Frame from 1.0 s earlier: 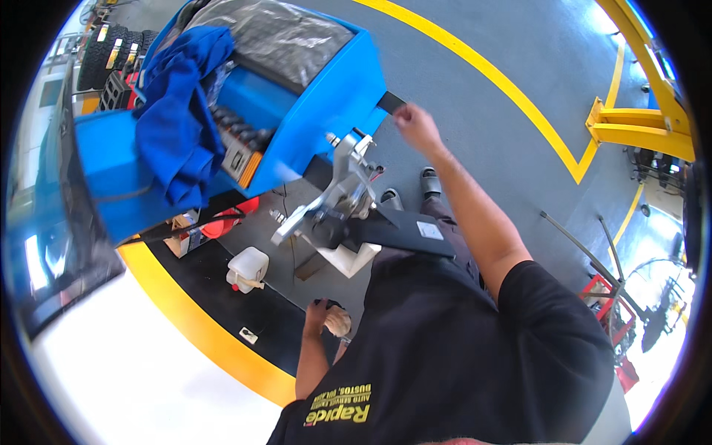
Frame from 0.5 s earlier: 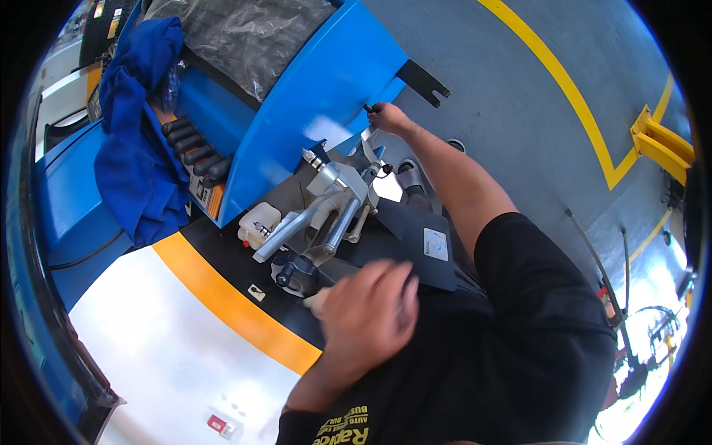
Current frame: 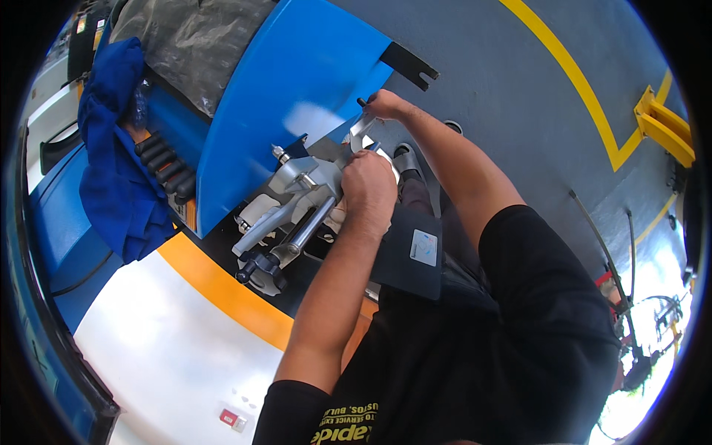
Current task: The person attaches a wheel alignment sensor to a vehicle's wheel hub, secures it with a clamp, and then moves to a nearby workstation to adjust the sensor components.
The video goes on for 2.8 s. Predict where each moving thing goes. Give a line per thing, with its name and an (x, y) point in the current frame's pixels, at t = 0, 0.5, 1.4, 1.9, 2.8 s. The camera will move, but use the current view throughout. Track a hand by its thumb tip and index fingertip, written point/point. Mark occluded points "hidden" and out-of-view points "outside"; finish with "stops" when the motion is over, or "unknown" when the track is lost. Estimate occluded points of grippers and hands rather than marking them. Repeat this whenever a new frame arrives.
left hand: (375, 168)/(363, 162) (379, 179)/(375, 175) stops
right hand: (361, 111)/(369, 111) (381, 124)/(362, 110) (372, 116)/(376, 113) (358, 102)/(361, 104) (381, 125)/(355, 97)

